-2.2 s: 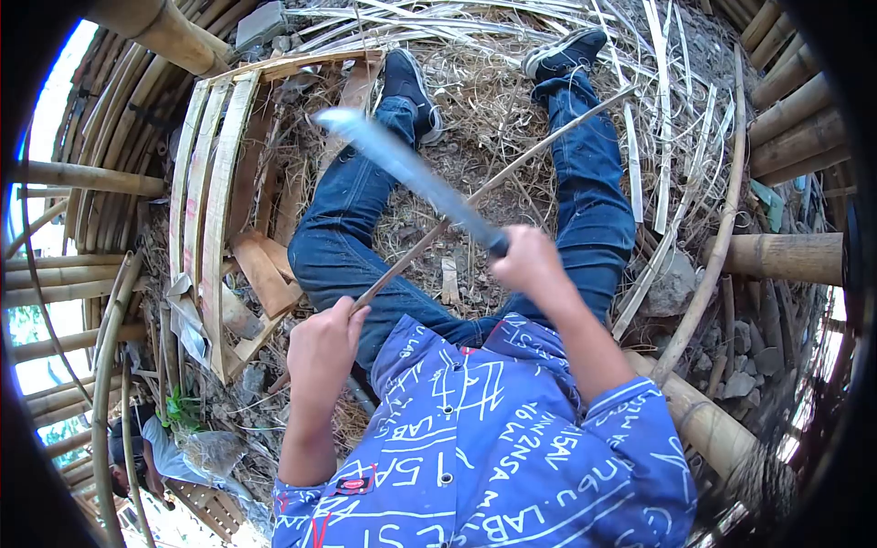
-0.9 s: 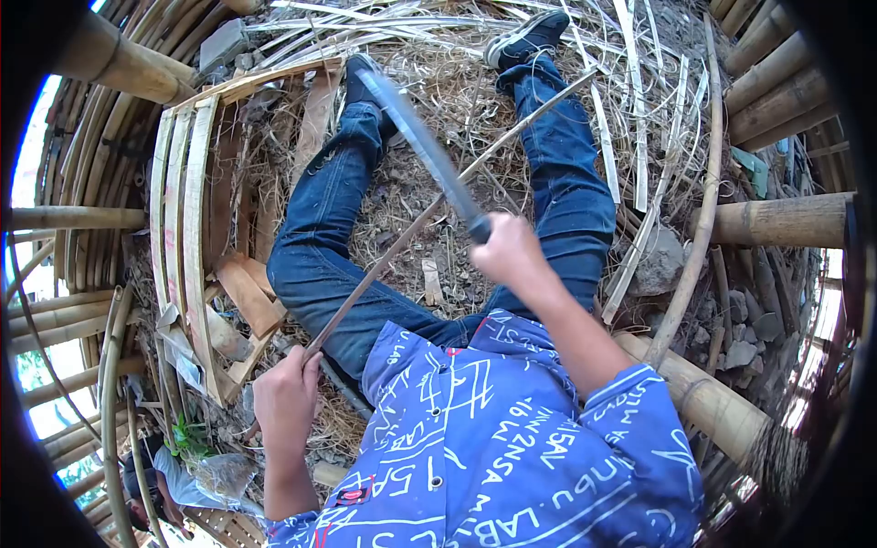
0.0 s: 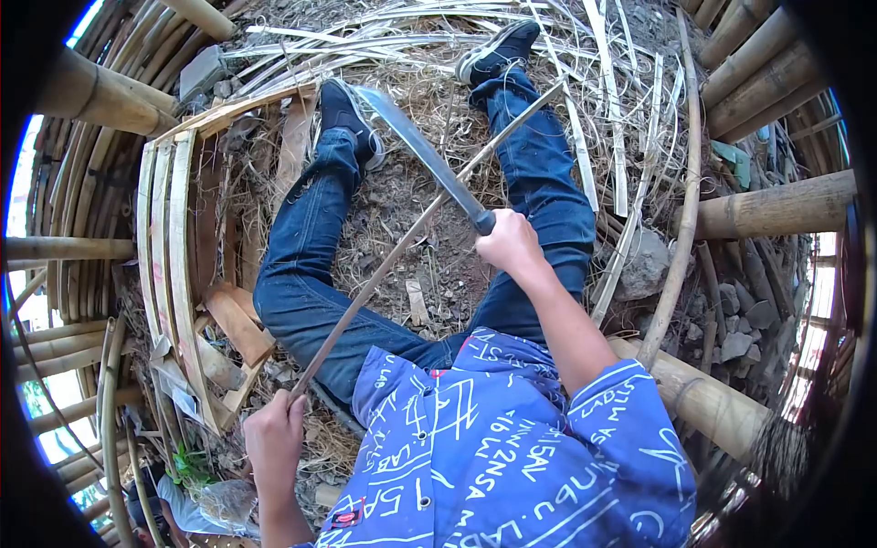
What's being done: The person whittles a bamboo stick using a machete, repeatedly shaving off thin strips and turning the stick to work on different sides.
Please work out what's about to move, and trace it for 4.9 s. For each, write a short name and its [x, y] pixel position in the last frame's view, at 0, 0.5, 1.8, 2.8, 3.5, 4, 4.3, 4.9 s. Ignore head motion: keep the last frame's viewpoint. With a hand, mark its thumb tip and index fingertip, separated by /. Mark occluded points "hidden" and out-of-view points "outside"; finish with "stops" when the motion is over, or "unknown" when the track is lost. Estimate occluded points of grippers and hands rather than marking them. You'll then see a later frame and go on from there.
machete with dark handle: [434, 160] [423, 160] [392, 190] [388, 193] [394, 183] [402, 179] [370, 208] [427, 154]
long flat bamboo stick: [415, 229] [408, 230] [393, 237] [380, 249] [381, 248] [371, 250] [375, 251] [359, 266]
left hand: [300, 395]/[289, 406] [285, 395]/[275, 406] [270, 407]/[259, 419] [263, 412]/[254, 424] [267, 415]/[259, 427] [259, 421]/[250, 432] [259, 417]/[252, 428] [239, 435]/[237, 446]
right hand: [483, 232]/[487, 226] [475, 234]/[481, 225] [446, 256]/[450, 249] [457, 247]/[456, 239] [450, 244]/[453, 237] [475, 227]/[478, 218] [450, 245]/[453, 234] [485, 201]/[490, 193]

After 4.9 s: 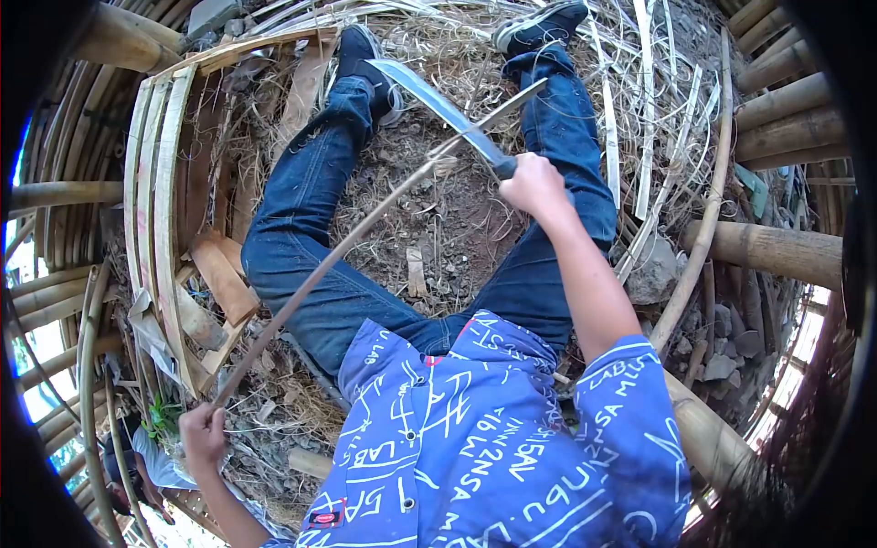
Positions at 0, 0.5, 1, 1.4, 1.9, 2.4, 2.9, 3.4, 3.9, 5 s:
machete with dark handle: [454, 118] [450, 82] [539, 47] [577, 53] [637, 52] [555, 53] [357, 172] [363, 221] [456, 129] [316, 259]
long flat bamboo stick: [360, 229] [362, 202] [387, 201] [396, 199] [360, 183] [356, 113] [467, 129] [500, 146] [484, 178] [463, 134]
left hand: [217, 405]/[214, 417] [219, 407]/[214, 422] [218, 415]/[214, 428] [213, 407]/[209, 421] [211, 415]/[209, 427] [226, 370]/[225, 387] [325, 346]/[321, 355] [368, 340]/[360, 347] [360, 361]/[343, 375] [363, 326]/[350, 336]
right hand: [511, 179]/[515, 171] [515, 152]/[520, 144] [598, 129]/[604, 126] [628, 139]/[632, 134] [661, 131]/[662, 129] [577, 183]/[584, 186] [459, 280]/[460, 266] [470, 284]/[475, 265] [541, 225]/[547, 217] [442, 300]/[447, 281]

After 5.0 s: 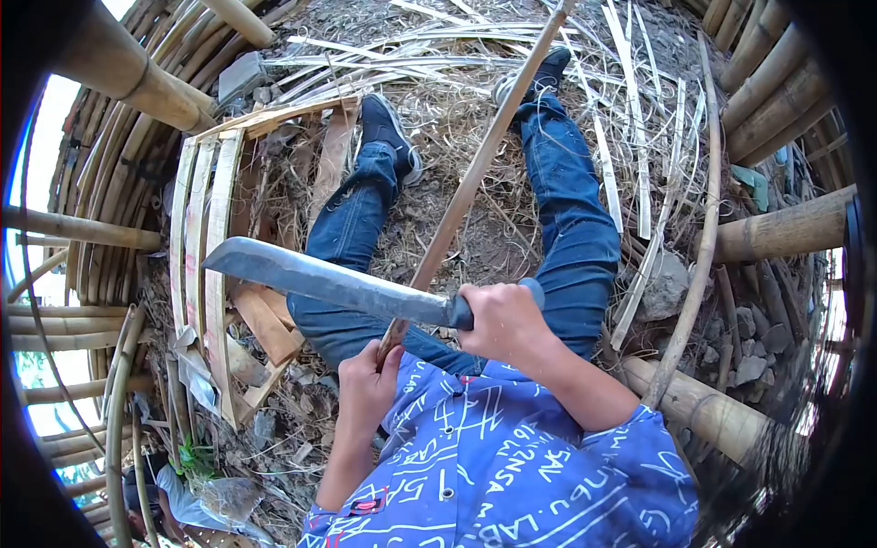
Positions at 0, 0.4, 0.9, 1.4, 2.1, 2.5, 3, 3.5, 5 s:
machete with dark handle: [360, 290] [384, 288] [501, 167] [354, 320] [371, 283] [362, 310] [374, 310] [484, 190] [399, 299]
long flat bamboo stick: [471, 182] [495, 183] [441, 203] [475, 180] [455, 197] [484, 199] [480, 203] [468, 232] [471, 216]
left hand: [401, 345]/[389, 356] [410, 342]/[395, 353] [363, 373]/[354, 386] [398, 353]/[390, 368] [409, 365]/[403, 370] [412, 358]/[394, 366] [409, 353]/[394, 355] [380, 384]/[365, 388] [378, 366]/[357, 382]
right hand: [467, 320]/[470, 304] [493, 304]/[498, 283] [564, 236]/[572, 231] [462, 331]/[466, 315] [480, 328]/[481, 313] [465, 335]/[467, 319] [470, 330]/[474, 315] [551, 255]/[555, 247] [507, 307]/[512, 296]

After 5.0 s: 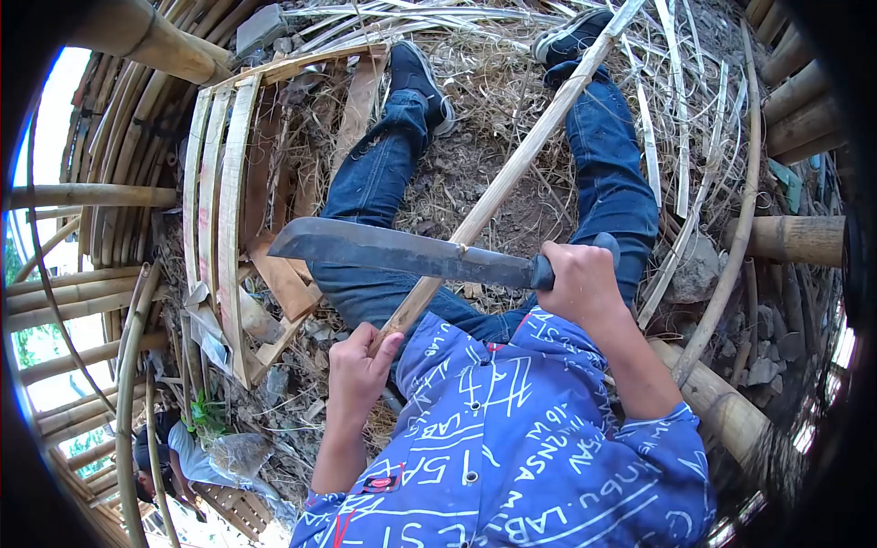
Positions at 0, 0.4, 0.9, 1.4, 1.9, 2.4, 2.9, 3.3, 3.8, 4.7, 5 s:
machete with dark handle: [428, 256] [450, 207] [516, 135] [403, 224] [428, 227] [508, 141] [383, 277] [536, 130] [404, 226] [417, 251] [413, 258]
long flat bamboo stick: [513, 170] [472, 176] [392, 156] [523, 169] [516, 176] [477, 168] [509, 163] [484, 186] [494, 166] [523, 195] [528, 195]
left hand: [402, 329]/[377, 345] [364, 342]/[345, 359] [336, 323]/[329, 345] [412, 330]/[386, 340] [389, 349]/[366, 360] [361, 346]/[348, 359] [404, 324]/[384, 332] [361, 351]/[345, 362] [392, 331]/[375, 350] [422, 333]/[406, 331] [433, 342]/[420, 345]
right hand: [545, 273]/[551, 262] [565, 254]/[574, 245] [587, 249]/[591, 238] [523, 268]/[528, 250] [547, 259]/[553, 246] [584, 232]/[588, 224] [504, 294]/[507, 277] [599, 211]/[604, 204] [517, 289]/[520, 271] [506, 303]/[505, 290] [505, 299]/[507, 289]

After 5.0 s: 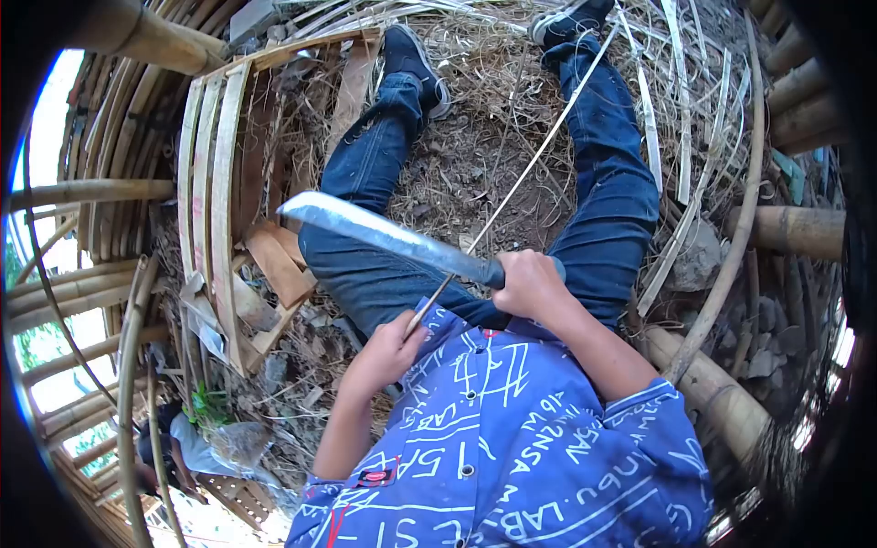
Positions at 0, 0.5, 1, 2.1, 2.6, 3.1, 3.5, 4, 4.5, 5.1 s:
machete with dark handle: [406, 242] [419, 207] [509, 127] [425, 230] [554, 125] [367, 304] [498, 162] [401, 257] [412, 275] [446, 202]
long flat bamboo stick: [523, 177] [517, 179] [496, 200] [497, 201] [485, 219] [503, 202] [487, 209] [495, 205] stops
left hand: [426, 328]/[413, 331] [421, 320]/[410, 325] [386, 346]/[379, 349] [392, 345]/[385, 347] [375, 358]/[370, 361] [406, 337]/[402, 338] [390, 346]/[388, 353] [404, 341]/[406, 354] [411, 342]/[411, 351] [400, 347]/[402, 358]
right hand: [500, 283]/[502, 273] [506, 270]/[508, 260] [568, 205]/[571, 198] [523, 265]/[528, 258] [604, 202]/[608, 198] [469, 320]/[470, 307] [572, 222]/[575, 219] [499, 298]/[500, 288] [510, 292]/[515, 285] [534, 263]/[534, 254]

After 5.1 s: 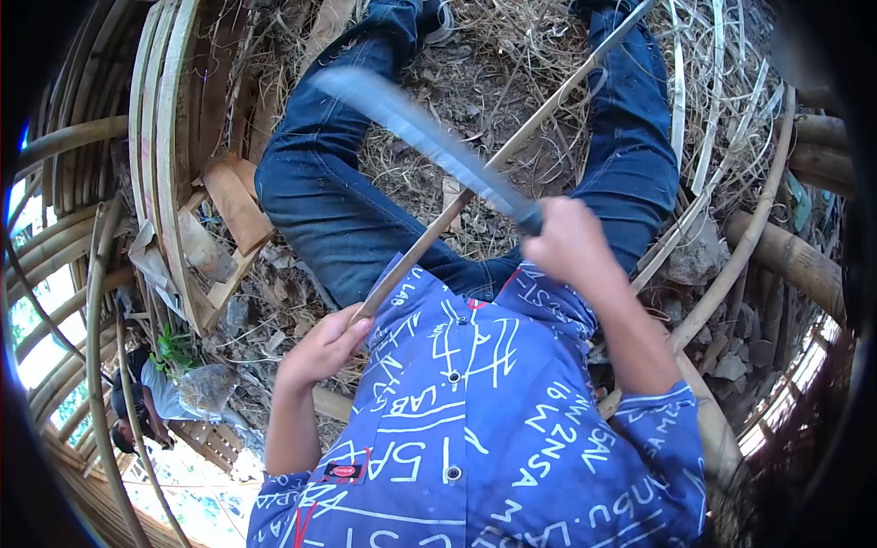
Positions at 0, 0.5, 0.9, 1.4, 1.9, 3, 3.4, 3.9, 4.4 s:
machete with dark handle: [437, 145] [495, 107] [562, 72] [590, 54] [456, 136] [556, 72] [500, 105] [377, 214] [495, 128]
long flat bamboo stick: [502, 158] [489, 157] [487, 156] [487, 167] [486, 151] [471, 166] [463, 167] [503, 162] [496, 163]
left hand: [368, 318]/[370, 330] [346, 329]/[348, 341] [342, 329]/[343, 340] [333, 342]/[330, 355] [329, 330]/[322, 334] [306, 330]/[289, 330] [297, 324]/[283, 325] [363, 328]/[355, 342] [356, 333]/[356, 348]
right hand: [537, 236]/[536, 224] [579, 192]/[586, 182] [615, 162]/[619, 158] [632, 135]/[638, 131] [537, 226]/[542, 215] [612, 150]/[617, 143] [572, 187]/[576, 178] [473, 276]/[473, 264] [587, 210]/[590, 200]

